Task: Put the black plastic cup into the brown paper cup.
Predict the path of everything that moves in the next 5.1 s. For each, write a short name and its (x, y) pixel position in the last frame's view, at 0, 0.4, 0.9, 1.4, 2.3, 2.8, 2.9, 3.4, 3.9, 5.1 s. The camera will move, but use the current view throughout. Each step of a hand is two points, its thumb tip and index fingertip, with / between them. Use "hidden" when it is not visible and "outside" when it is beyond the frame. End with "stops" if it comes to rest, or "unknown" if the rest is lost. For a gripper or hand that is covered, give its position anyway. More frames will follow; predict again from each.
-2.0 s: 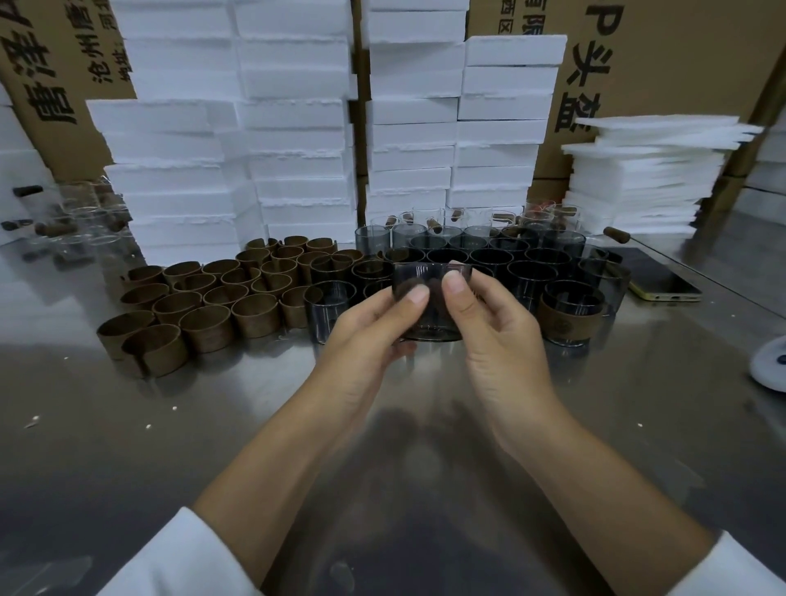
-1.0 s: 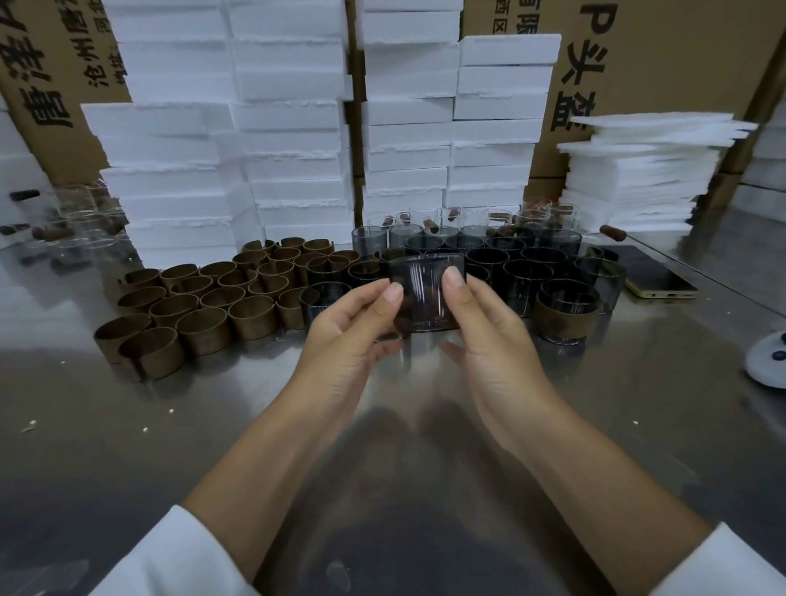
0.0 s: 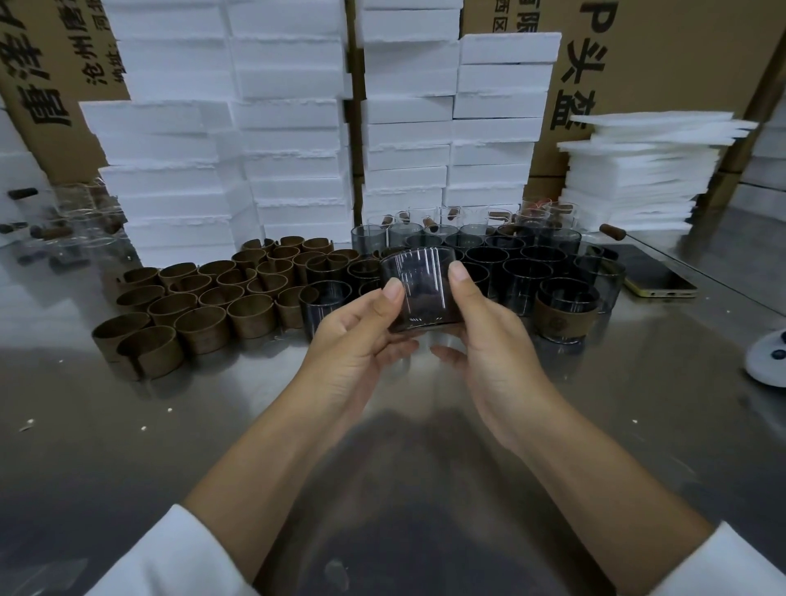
black translucent plastic cup: (421, 288) (433, 294) (422, 285) (423, 289) (437, 276) (431, 284) (429, 286) (427, 304) stops
brown paper cup sleeve: (252, 315) (252, 315) (252, 315) (252, 315) (253, 314) (262, 329) (259, 321) (408, 259) (423, 268) (427, 286)
left hand: (409, 286)/(435, 293) (427, 309)/(429, 284) (398, 291)/(404, 249) (431, 322)/(412, 280) (270, 325)/(243, 296) (276, 321)/(249, 334) (274, 309)/(246, 325) (409, 293)/(397, 280) (423, 303)/(399, 223) (415, 309)/(412, 259)
right hand: (449, 269)/(401, 287) (436, 286)/(437, 248) (455, 269)/(430, 248) (465, 261)/(415, 283) (458, 276)/(427, 296) (445, 283)/(419, 306) (442, 285)/(419, 309) (441, 277)/(414, 297) (486, 251)/(404, 274) (434, 294)/(408, 274)

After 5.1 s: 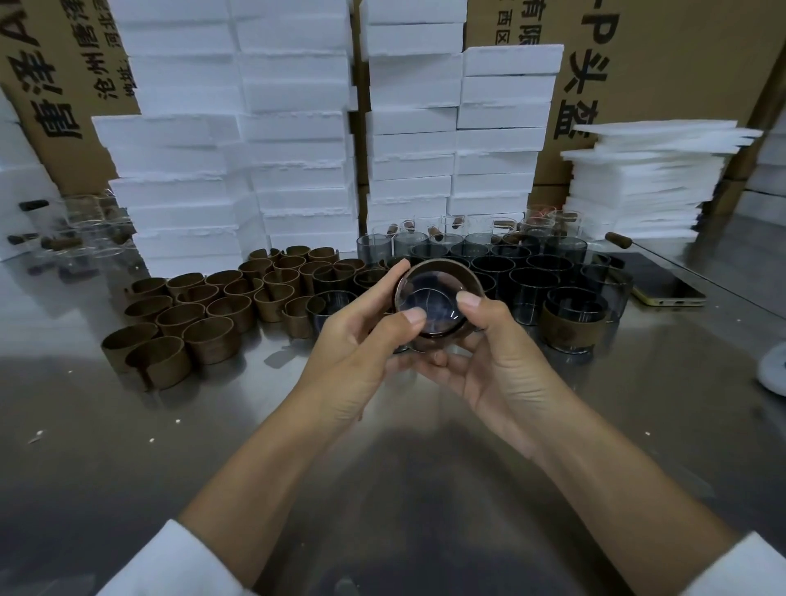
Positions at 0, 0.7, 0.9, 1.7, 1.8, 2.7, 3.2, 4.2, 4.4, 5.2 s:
black translucent plastic cup: (436, 310) (428, 309) (426, 299) (425, 301) (427, 302) (438, 323) (529, 338) (561, 327) stops
brown paper cup sleeve: (437, 299) (430, 300) (425, 293) (425, 301) (426, 302) (435, 330) (529, 352) (562, 340) stops
black translucent plastic cup: (388, 319) (388, 319) (388, 319) (388, 319) (388, 319) (388, 319) (388, 319) (394, 324) (401, 339) (464, 313)
left hand: (424, 320)/(420, 270) (405, 303)/(411, 267) (404, 304)/(413, 286) (398, 313)/(415, 280) (401, 315)/(413, 277) (408, 333)/(409, 294) (403, 329)/(413, 309) (397, 341)/(398, 309) (408, 345)/(395, 337) (440, 322)/(451, 275)
right hand: (443, 306)/(417, 286) (450, 285)/(417, 295) (470, 280)/(412, 309) (467, 286)/(422, 299) (467, 283)/(423, 299) (444, 306)/(448, 274) (491, 330)/(545, 304) (430, 353)/(422, 345) (431, 361)/(430, 315) (421, 333)/(444, 298)

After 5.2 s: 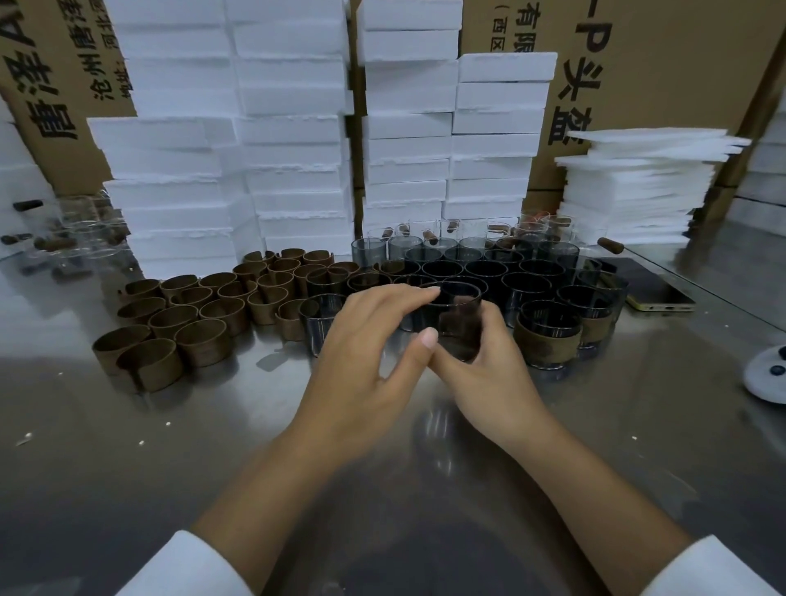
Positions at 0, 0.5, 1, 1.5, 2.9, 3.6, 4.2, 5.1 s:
black translucent plastic cup: (451, 318) (433, 328) (441, 340) (453, 317) (455, 315) (440, 319) (403, 317) (425, 316)
left hand: (429, 327)/(440, 280) (412, 310)/(424, 271) (434, 316)/(462, 296) (411, 313)/(439, 299) (400, 308)/(424, 285) (447, 342)/(419, 268) (430, 343)/(403, 283) (446, 352)/(425, 283)
right hand: (412, 337)/(435, 303) (395, 361)/(420, 307) (390, 369)/(408, 310) (409, 341)/(446, 295) (416, 333)/(442, 302) (407, 342)/(426, 299) (453, 339)/(431, 315) (455, 303)/(397, 328)

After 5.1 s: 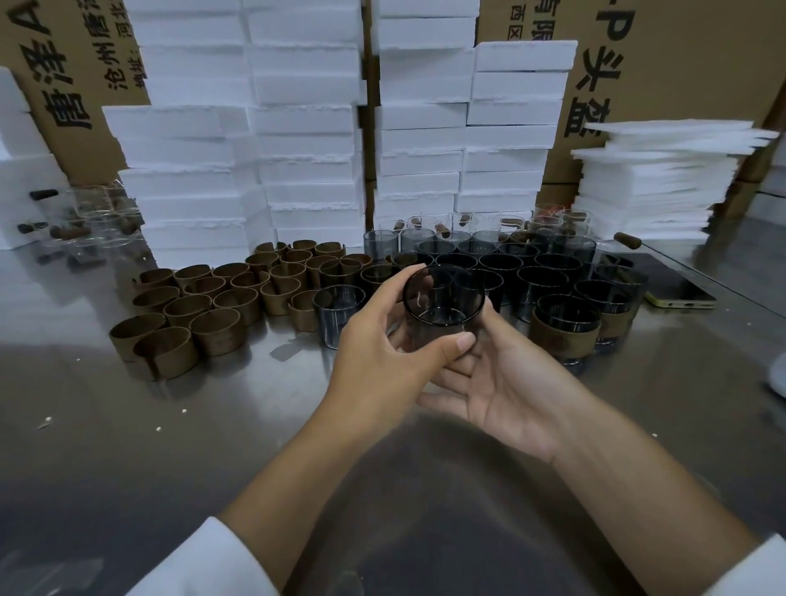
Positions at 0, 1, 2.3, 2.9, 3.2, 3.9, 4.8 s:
left hand: (463, 344)/(443, 274) (469, 345)/(443, 268) (435, 300)/(453, 297) (419, 290)/(444, 297) (413, 277)/(453, 290) (437, 299)/(452, 298) (442, 293)/(439, 295)
right hand: (473, 295)/(413, 319) (483, 286)/(416, 290) (469, 290)/(423, 290) (462, 292)/(423, 296) (476, 283)/(417, 296) (458, 295)/(428, 296) (463, 291)/(438, 285)

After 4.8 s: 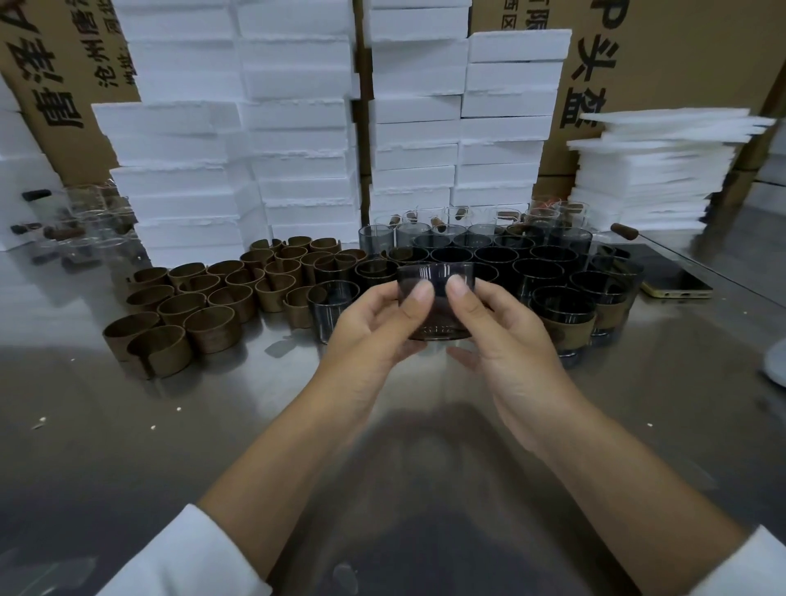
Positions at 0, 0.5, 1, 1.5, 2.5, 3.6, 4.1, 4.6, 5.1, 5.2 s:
black translucent plastic cup: (436, 301) (436, 291) (433, 302) (448, 292) (448, 279) (430, 300) (407, 320) (421, 325) (437, 304) (438, 303)
brown paper cup sleeve: (212, 328) (212, 328) (212, 328) (212, 328) (201, 323) (381, 283) (381, 301) (407, 290) (431, 288) (432, 287)
left hand: (434, 285)/(432, 288) (416, 282)/(452, 283) (428, 300)/(433, 287) (462, 323)/(434, 272) (237, 329)/(213, 312) (427, 296)/(378, 262) (467, 319)/(394, 254) (394, 290)/(412, 247) (419, 302)/(428, 263) (409, 297)/(432, 266)
right hand: (454, 283)/(431, 278) (474, 275)/(444, 270) (452, 291)/(442, 272) (475, 271)/(442, 277) (457, 297)/(447, 297) (437, 302)/(432, 282) (456, 270)/(391, 270) (419, 310)/(397, 277) (445, 298)/(421, 260) (443, 299)/(422, 258)

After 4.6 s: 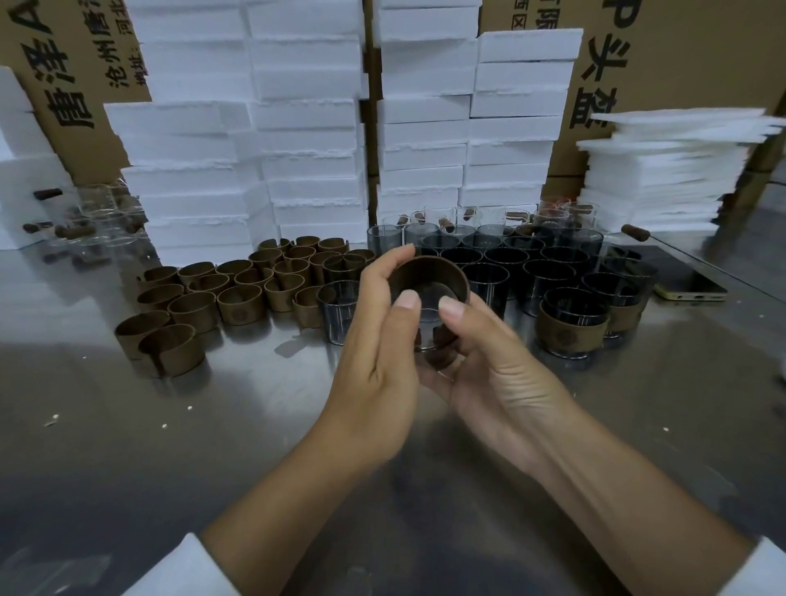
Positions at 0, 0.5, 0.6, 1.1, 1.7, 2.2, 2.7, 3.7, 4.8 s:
black translucent plastic cup: (435, 326) (451, 305) (452, 304) (452, 300) (440, 298) (447, 297) (453, 281) (526, 339) (517, 316)
brown paper cup sleeve: (429, 290) (451, 288) (452, 288) (449, 285) (437, 295) (434, 297) (450, 270) (528, 353) (513, 327)
left hand: (409, 290)/(426, 247) (433, 303)/(440, 264) (423, 298)/(445, 267) (425, 291)/(442, 272) (416, 317)/(429, 286) (428, 330)/(419, 273) (416, 299)/(423, 271) (407, 328)/(414, 309) (360, 321)/(351, 319)
right hand: (434, 311)/(410, 277) (460, 299)/(434, 261) (458, 300)/(435, 258) (467, 276)/(444, 263) (483, 275)/(436, 279) (472, 282)/(436, 285) (490, 277)/(453, 271) (485, 339)/(538, 303) (453, 328)/(469, 284)

